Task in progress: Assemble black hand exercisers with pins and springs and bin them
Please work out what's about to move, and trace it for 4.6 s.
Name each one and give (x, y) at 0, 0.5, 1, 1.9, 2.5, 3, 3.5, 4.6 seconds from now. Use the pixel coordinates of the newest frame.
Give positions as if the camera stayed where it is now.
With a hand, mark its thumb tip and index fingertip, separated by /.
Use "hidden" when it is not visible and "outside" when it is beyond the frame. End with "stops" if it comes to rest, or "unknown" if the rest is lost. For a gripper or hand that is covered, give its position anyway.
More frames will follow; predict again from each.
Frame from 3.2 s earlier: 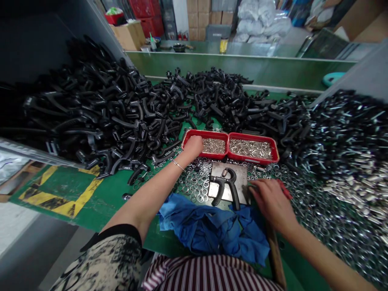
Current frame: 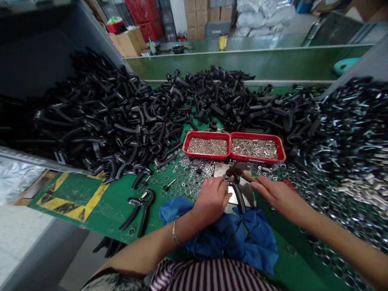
black hand grip exerciser: (235, 188) (200, 187) (135, 201) (137, 201) stops
wooden-handled claw hammer: (259, 186) (260, 207) (261, 226) (267, 232) stops
black gripper handle with barrel head: hidden hidden hidden (176, 171) (173, 160) (174, 175) (210, 182) (221, 191)
small silver metal sleeve: hidden hidden hidden (264, 172) (255, 181) (225, 205) (250, 193) (241, 193)
left hand: (233, 194)/(229, 187) (188, 195)/(187, 191) (131, 185)/(130, 184) (170, 172)/(173, 170) (177, 160)/(178, 158) (169, 175)/(175, 172) (220, 185)/(217, 183) (237, 193)/(236, 189)

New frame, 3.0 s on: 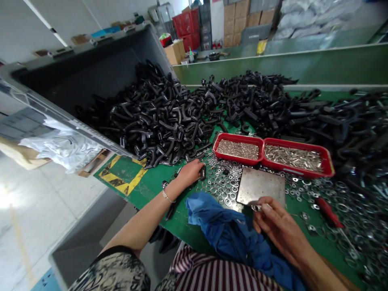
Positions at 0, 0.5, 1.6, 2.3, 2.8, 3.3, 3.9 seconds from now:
black gripper handle with barrel head: (202, 172) (239, 184) (251, 195) (257, 189) (270, 218) (255, 191) (267, 188)
small silver metal sleeve: (256, 208) (285, 202) (274, 201) (297, 195) (275, 206) (257, 177) (266, 180)
left hand: (198, 172)/(203, 170) (250, 188)/(246, 186) (269, 199)/(268, 196) (260, 198)/(260, 183) (283, 225)/(281, 213) (263, 182)/(260, 187) (277, 183)/(278, 184)
right hand: (264, 206)/(261, 206) (280, 200)/(277, 202) (278, 198)/(272, 199) (288, 195)/(289, 193) (277, 197)/(273, 198) (312, 198)/(310, 199) (290, 193)/(282, 191)

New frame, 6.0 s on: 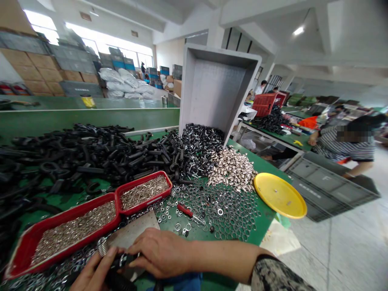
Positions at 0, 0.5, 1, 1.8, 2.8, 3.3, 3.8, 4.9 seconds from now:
wooden-handled claw hammer: (186, 257) (186, 257) (186, 257) (186, 257) (186, 257) (186, 257) (186, 257) (184, 246)
black gripper handle with barrel head: hidden hidden (110, 287) (118, 281) (124, 260) (124, 260) (130, 253) (135, 253)
small silver metal sleeve: hidden hidden (92, 283) (103, 280) (133, 264) (133, 264) (133, 264) hidden
metal adjusting screw with black knob: (132, 258) (121, 257) (123, 275) (138, 269) (143, 240) (143, 240) (148, 235) (150, 236)
right hand: (130, 274)/(131, 255) (120, 256)/(128, 275) (117, 272)/(124, 290) (121, 268)/outside (169, 224)/(168, 228) (173, 202)/(175, 203) (179, 209)/(183, 206) (181, 257)/(183, 252)

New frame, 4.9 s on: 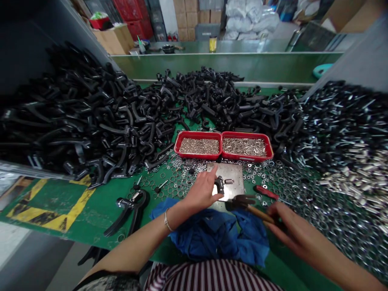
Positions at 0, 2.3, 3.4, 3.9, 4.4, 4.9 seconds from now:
wooden-handled claw hammer: (267, 217) (270, 197) stops
black gripper handle with barrel head: (219, 185) (227, 194) (231, 208) (230, 206) (231, 216) (211, 195)
black gripper handle with hooked end: hidden (195, 111) (217, 181) (220, 187) (224, 204) (210, 176)
left hand: (222, 196)/(219, 166) (203, 102)/(199, 105) (224, 179)/(224, 186) (228, 186)/(227, 193) (228, 207)/(226, 204) (211, 173)/(212, 174)
right hand: (264, 223)/(265, 221) (238, 185)/(234, 190) (234, 190)/(236, 195) (232, 194)/(234, 198) (228, 210)/(227, 216) (227, 198)/(220, 186)

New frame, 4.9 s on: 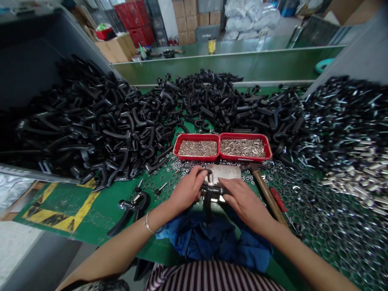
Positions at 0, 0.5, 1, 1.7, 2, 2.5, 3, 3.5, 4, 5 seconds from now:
wooden-handled claw hammer: (267, 194) (267, 194) (267, 194) (267, 194) (267, 194) (267, 194) (265, 188) (256, 192) (265, 207) (258, 226)
red-handled screwdriver: (278, 200) (278, 200) (278, 200) (278, 200) (278, 200) hidden hidden hidden hidden (242, 166)
black gripper handle with barrel head: (209, 196) (219, 193) (219, 193) (219, 193) (219, 192) (221, 191) (225, 194) (225, 194) (226, 183) (215, 188)
black gripper handle with hooked end: (209, 177) (218, 179) (218, 179) (218, 179) (222, 176) (223, 175) (225, 176) (220, 178) (222, 173) (227, 188)
left hand: (208, 175)/(209, 176) (233, 166)/(227, 167) (232, 144)/(230, 145) (221, 146)/(225, 144) (221, 180)/(219, 182) (220, 180)/(218, 182) (225, 193)/(224, 185) (223, 194)/(222, 181) (220, 186)/(221, 166) (217, 191)/(214, 180)
right hand: (224, 199)/(217, 187) (255, 165)/(255, 165) (237, 145)/(238, 146) (244, 153)/(240, 151) (236, 176)/(236, 179) (232, 177)/(235, 178) (261, 186)/(265, 185) (250, 193)/(247, 190) (255, 192)/(254, 202) (234, 166)/(236, 167)

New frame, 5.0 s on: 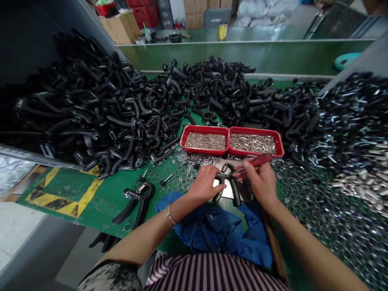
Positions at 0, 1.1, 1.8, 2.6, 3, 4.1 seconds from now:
red-handled screwdriver: (256, 162) (243, 160) (237, 166) (247, 161) (240, 169) hidden
left hand: (225, 186)/(222, 175) (226, 187)/(221, 174) (225, 190)/(221, 174) (225, 190)/(220, 174) (225, 190)/(221, 174) (196, 139)/(196, 140)
right hand: (248, 162)/(248, 163) (238, 160)/(239, 162) (228, 167)/(231, 167) (241, 161)/(242, 164) (231, 170)/(234, 169) (212, 143)/(213, 143)

